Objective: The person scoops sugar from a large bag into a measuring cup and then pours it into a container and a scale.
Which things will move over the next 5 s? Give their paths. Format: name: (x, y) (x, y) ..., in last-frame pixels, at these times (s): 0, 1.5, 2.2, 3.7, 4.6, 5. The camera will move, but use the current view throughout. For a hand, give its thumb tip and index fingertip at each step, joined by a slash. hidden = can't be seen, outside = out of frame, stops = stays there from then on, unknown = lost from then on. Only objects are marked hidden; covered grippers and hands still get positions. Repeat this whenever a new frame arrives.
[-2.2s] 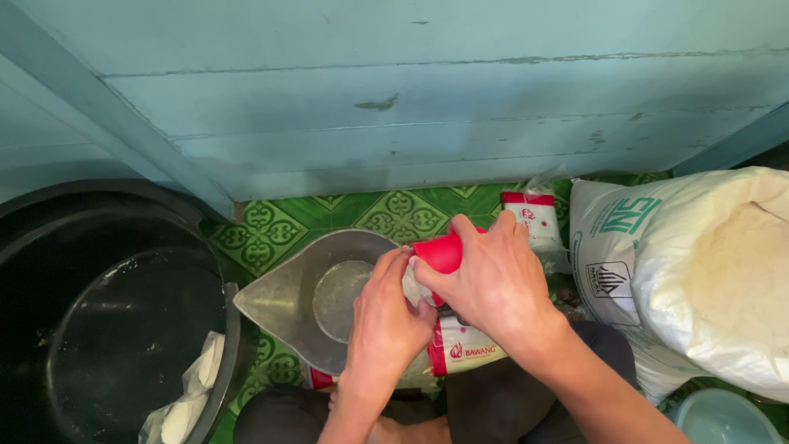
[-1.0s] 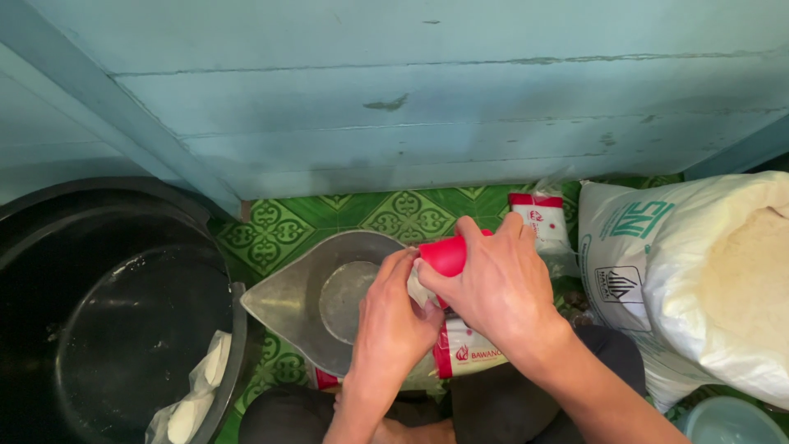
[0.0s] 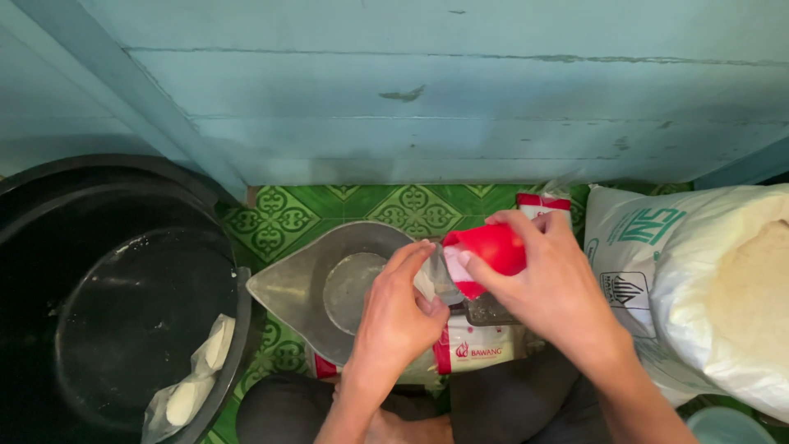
red plastic measuring cup: (482, 257) (461, 255) (458, 255) (479, 263) (456, 258) (452, 258)
right hand: (467, 263)/(496, 222) (433, 266)/(477, 229) (431, 267)/(478, 227) (464, 265)/(493, 229) (431, 271)/(476, 233) (429, 271)/(472, 232)

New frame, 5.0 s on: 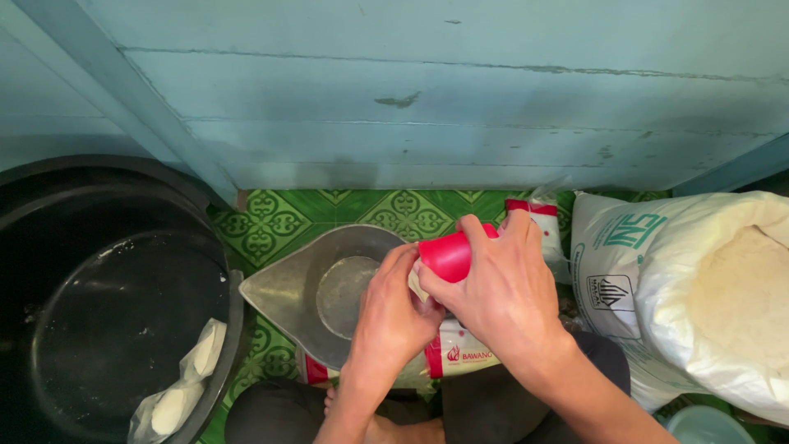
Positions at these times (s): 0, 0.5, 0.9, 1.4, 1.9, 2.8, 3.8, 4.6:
red plastic measuring cup: (448, 257) (446, 257) (443, 256) (439, 256) (442, 254) (554, 325) (536, 363) (538, 361)
small clear plastic bag of sugar: (415, 284) (415, 284) (413, 284) (412, 287) (412, 287) (425, 279) (416, 292) (434, 292)
left hand: (430, 301)/(428, 251) (431, 298)/(428, 251) (428, 298)/(429, 251) (425, 298)/(432, 255) (425, 298)/(427, 252) (413, 271)/(392, 217) (421, 253)/(427, 253) (434, 261)/(448, 248)
right hand: (425, 270)/(467, 232) (424, 273)/(466, 233) (421, 271)/(466, 236) (419, 274)/(462, 236) (421, 271)/(465, 230) (589, 322)/(552, 302) (570, 365)/(539, 352) (570, 362)/(536, 343)

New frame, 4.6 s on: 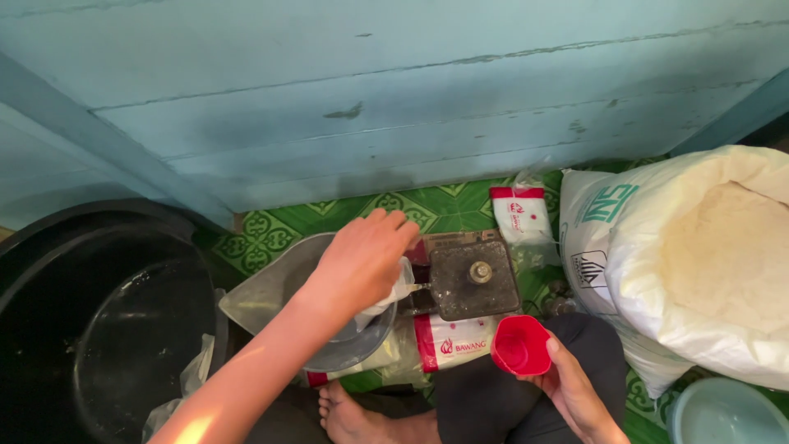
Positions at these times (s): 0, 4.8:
red plastic measuring cup: (523, 345) (784, 243)
right hand: (552, 343)/(521, 327) (746, 261)/(783, 226)

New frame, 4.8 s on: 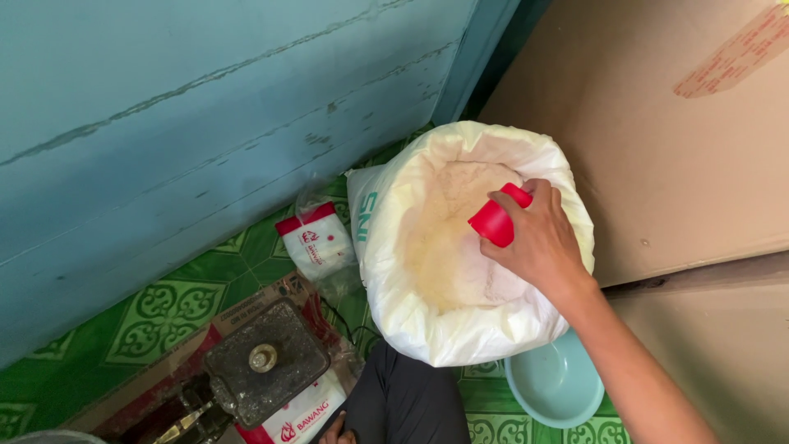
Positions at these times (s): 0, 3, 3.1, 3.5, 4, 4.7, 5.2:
red plastic measuring cup: (498, 217) (465, 271) (445, 285) (318, 366) outside outside outside
right hand: (479, 245)/(492, 200) (482, 251)/(468, 237) (464, 265)/(447, 248) (325, 347)/(316, 310) outside/(95, 413) outside/(78, 422) outside/(52, 443)

